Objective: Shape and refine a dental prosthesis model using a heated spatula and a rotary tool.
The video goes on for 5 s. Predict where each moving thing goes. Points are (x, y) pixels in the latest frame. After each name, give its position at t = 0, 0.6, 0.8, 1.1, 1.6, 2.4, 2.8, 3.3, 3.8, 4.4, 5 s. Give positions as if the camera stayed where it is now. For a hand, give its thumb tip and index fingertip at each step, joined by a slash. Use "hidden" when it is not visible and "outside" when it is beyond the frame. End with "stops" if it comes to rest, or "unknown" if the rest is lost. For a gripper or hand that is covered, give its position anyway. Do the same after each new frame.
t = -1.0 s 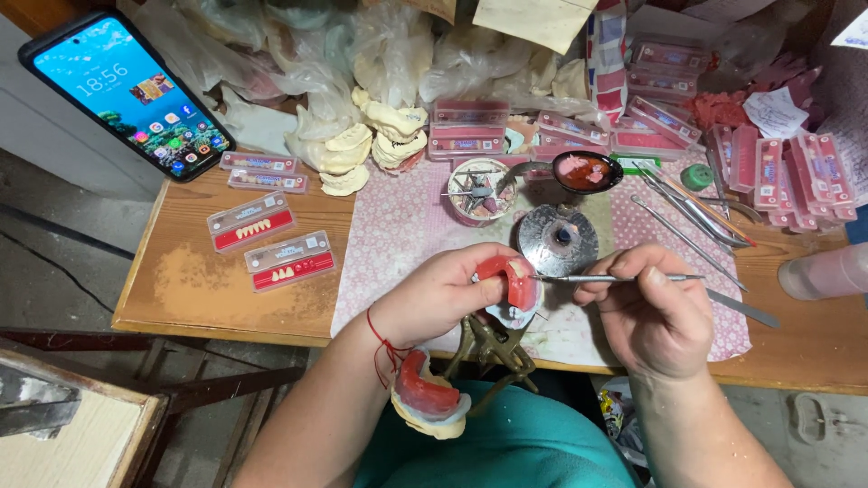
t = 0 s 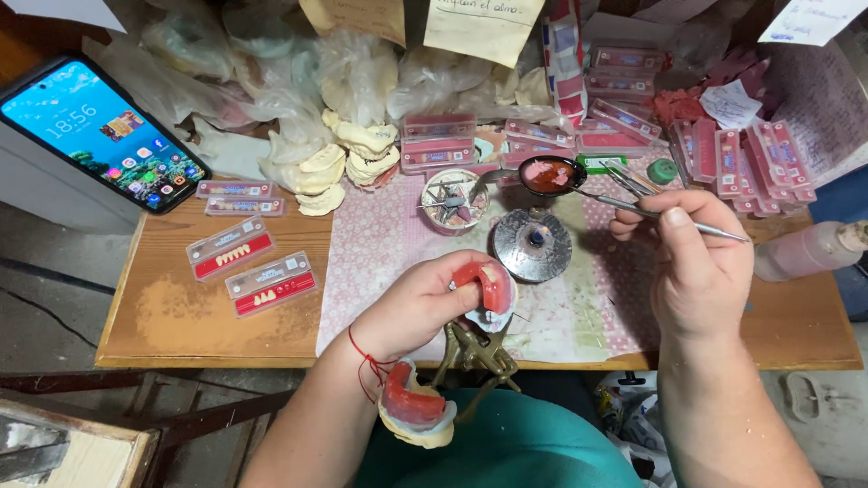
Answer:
brass dental articulator with red wax denture models: (465, 350) (471, 350) (471, 350) (471, 349) (470, 351) (459, 339) (458, 285) (445, 299) (436, 298) (420, 303) (418, 309)
thin metal wax spatula: (659, 217) (625, 267) (617, 280) (611, 285) stops
left hand: (488, 289)/(498, 302) (495, 288)/(498, 303) (497, 286)/(499, 301) (497, 285)/(497, 301) (492, 285)/(498, 297) (464, 270)/(475, 262) (416, 260)/(403, 221) (410, 281)/(397, 237) (416, 305)/(398, 259) (412, 309)/(394, 265) (427, 320)/(399, 277)
right hand: (667, 208)/(650, 206) (638, 283)/(635, 269) (622, 283)/(613, 278) (627, 256)/(613, 243) (667, 239)/(660, 233) (722, 217)/(726, 214) (718, 218)/(721, 215) (597, 271)/(606, 265) (454, 314)/(449, 307) (433, 321)/(432, 316) (448, 339)/(451, 321)

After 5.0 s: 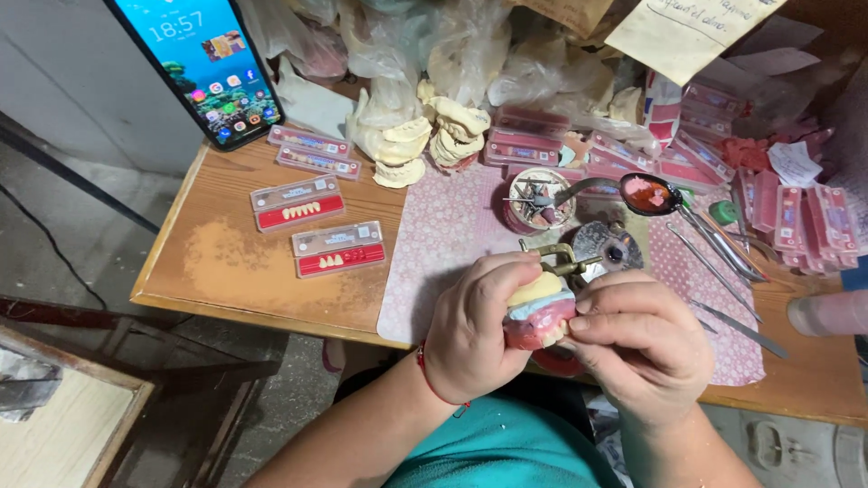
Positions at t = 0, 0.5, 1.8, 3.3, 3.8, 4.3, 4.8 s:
left hand: (554, 320)/(530, 270) (563, 332)/(540, 274) (568, 332)/(546, 275) (572, 345)/(554, 276) (572, 341)/(554, 275) (577, 341)/(554, 273) (575, 333)/(554, 271)
right hand: (570, 343)/(576, 325) (580, 354)/(581, 336) (589, 353)/(587, 338) (591, 354)/(588, 339) (588, 352)/(588, 336) (590, 346)/(593, 334) (592, 344)/(598, 333)

